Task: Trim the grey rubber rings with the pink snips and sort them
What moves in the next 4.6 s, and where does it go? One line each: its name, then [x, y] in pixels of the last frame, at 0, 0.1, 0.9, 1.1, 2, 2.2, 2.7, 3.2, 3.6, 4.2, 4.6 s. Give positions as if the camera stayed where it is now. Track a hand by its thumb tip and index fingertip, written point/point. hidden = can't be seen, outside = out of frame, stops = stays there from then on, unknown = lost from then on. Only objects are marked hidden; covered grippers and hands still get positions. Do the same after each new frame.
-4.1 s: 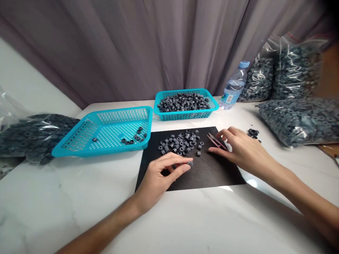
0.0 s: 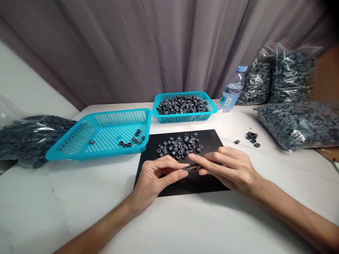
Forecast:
pink snips: [195, 167] [195, 167] [196, 168] [196, 169] [197, 169] [204, 157] [204, 150] [199, 159] [199, 169] [257, 125] [239, 135]
grey rubber ring: [186, 169] [186, 170] [188, 171] [188, 172] [189, 172] [191, 173] [193, 175] [192, 174] [189, 171] [252, 130] hidden
left hand: [186, 173]/[189, 168] [186, 173]/[189, 168] [187, 174]/[190, 170] [188, 175]/[191, 170] [189, 176]/[192, 170] [189, 178]/[193, 171] [191, 182]/[194, 173] [191, 178]/[193, 174] [188, 175]/[188, 176] [171, 160]/[171, 158] [170, 158]/[168, 156]
right hand: [203, 168]/[192, 156] [203, 168]/[193, 156] [204, 169]/[193, 157] [205, 168]/[194, 158] [206, 170]/[193, 161] [212, 160]/[199, 151] [210, 154]/[199, 145] [202, 165]/[194, 161] [189, 179]/[193, 177] [250, 128]/[256, 133] unknown

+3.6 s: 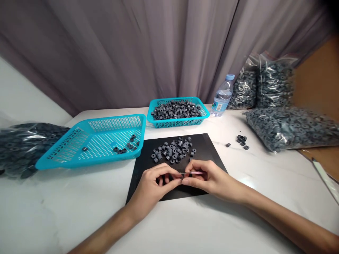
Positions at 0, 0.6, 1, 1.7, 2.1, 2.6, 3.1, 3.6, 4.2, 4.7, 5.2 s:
pink snips: [193, 174] [246, 129] [230, 139] [199, 159] [196, 162] [195, 170] [192, 170] [192, 169] [201, 159] [200, 163] [198, 166]
grey rubber ring: [183, 176] [242, 134] hidden hidden hidden hidden hidden hidden hidden hidden hidden
grey rubber ring: [191, 161] [191, 161] [191, 161] [191, 161] [187, 166] [181, 173] [181, 170] [183, 172] [191, 171] [192, 172] [188, 171]
left hand: [183, 180]/[183, 181] [166, 165]/[166, 164] [166, 163]/[163, 161] [164, 160]/[164, 164] [167, 163]/[166, 174] [184, 177]/[184, 173] [180, 179]/[183, 172] [179, 176]/[184, 169] [184, 187]/[190, 168] [184, 189]/[195, 176] [182, 183]/[189, 173]
right hand: [183, 184]/[188, 182] [240, 132]/[246, 137] unknown

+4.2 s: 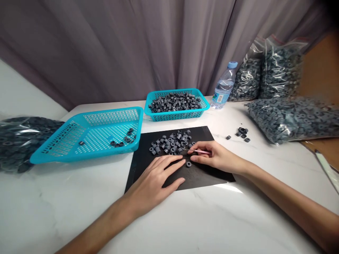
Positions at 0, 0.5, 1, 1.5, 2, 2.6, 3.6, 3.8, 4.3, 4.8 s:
pink snips: [199, 152] [198, 156] [196, 160] [196, 155] [196, 152] [196, 150] [206, 136] [199, 139] [200, 144] [204, 144]
grey rubber ring: [189, 164] [189, 165] [186, 164] [185, 162] [182, 164] [182, 165] [177, 162] [152, 143] hidden hidden
left hand: [181, 180]/[188, 161] [181, 182]/[193, 169] [179, 176]/[187, 166] [177, 173]/[188, 160] [178, 173]/[182, 167] [181, 171]/[183, 162] [175, 163]/[179, 161] [151, 145]/[153, 142] [120, 132]/[119, 132] [151, 151]/[145, 167]
right hand: [192, 159]/[190, 156] [192, 165]/[195, 162] [188, 164]/[195, 163] [187, 157]/[194, 163] [190, 154]/[196, 162] [190, 152]/[193, 161] [198, 141]/[200, 144] [192, 146]/[195, 144] [191, 148]/[193, 146] [196, 144]/[195, 146]

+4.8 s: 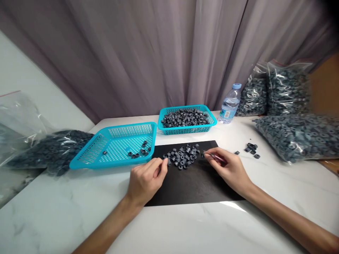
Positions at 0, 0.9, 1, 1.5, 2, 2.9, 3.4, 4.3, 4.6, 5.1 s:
pink snips: [214, 157] [201, 173] [200, 172] [205, 170] [206, 173] [205, 173] [205, 173] [203, 171] stops
grey rubber ring: hidden [193, 180] [193, 180] [193, 180] [193, 179] [193, 178] [192, 178] [187, 173] [184, 172] [186, 175]
left hand: [166, 162]/[161, 176] [186, 184]/[184, 180] [186, 182]/[185, 180] [186, 186]/[187, 179] [188, 183]/[188, 171] [190, 182]/[193, 178] [189, 175]/[192, 180] [188, 167]/[191, 181] [185, 166]/[189, 182] [187, 168]/[184, 182]
right hand: [206, 157]/[205, 159] [192, 177]/[198, 187] [193, 176]/[201, 187] [197, 172]/[192, 174] [195, 182]/[193, 180] [197, 177]/[195, 180] [196, 179]/[197, 176] [197, 176]/[200, 177] [196, 174]/[200, 179] [190, 175]/[192, 181]

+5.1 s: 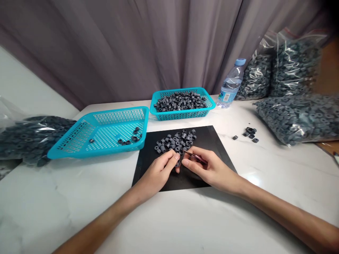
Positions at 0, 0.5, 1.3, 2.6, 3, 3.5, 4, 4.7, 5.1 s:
pink snips: [195, 157] [195, 159] [188, 163] [190, 159] stops
grey rubber ring: [179, 162] [180, 165] [179, 164] [181, 163] [181, 163] [181, 163] [178, 164] [181, 168] [184, 170]
left hand: [180, 155]/[176, 169] [181, 156]/[177, 170] [181, 156]/[177, 171] [182, 156]/[177, 170] [182, 155]/[177, 169] [181, 155]/[178, 169] [181, 154]/[184, 169] [182, 158]/[176, 172] [184, 162]/[181, 176]
right hand: [183, 162]/[186, 168] [182, 170]/[185, 164] [194, 162]/[186, 156] [194, 157]/[189, 154] [193, 158]/[189, 154] [196, 155]/[192, 154] [194, 158]/[192, 158] [193, 170]/[186, 168] [191, 172]/[188, 173]

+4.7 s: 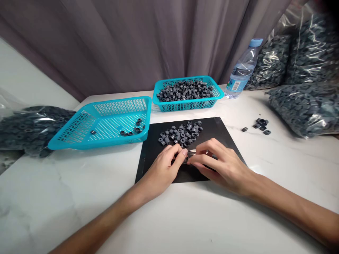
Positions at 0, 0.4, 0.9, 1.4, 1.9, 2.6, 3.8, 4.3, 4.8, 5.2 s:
grey rubber ring: [186, 159] [188, 162] [190, 162] [189, 165] [189, 163] [190, 161] [188, 153] [189, 156] [189, 159] [188, 155]
left hand: [186, 150]/[181, 164] [188, 154]/[186, 167] [189, 155]/[187, 169] [188, 157]/[187, 170] [193, 165]/[194, 165] [188, 164]/[190, 159] [191, 156]/[186, 151] [190, 162]/[189, 156] [187, 165]/[190, 157] [187, 160]/[190, 152]
right hand: [198, 162]/[190, 160] [197, 164]/[193, 164] [196, 165]/[195, 166] [194, 167]/[192, 168] [193, 168]/[199, 168] [197, 166]/[200, 162] [200, 158]/[196, 158] [196, 159]/[194, 156] stops

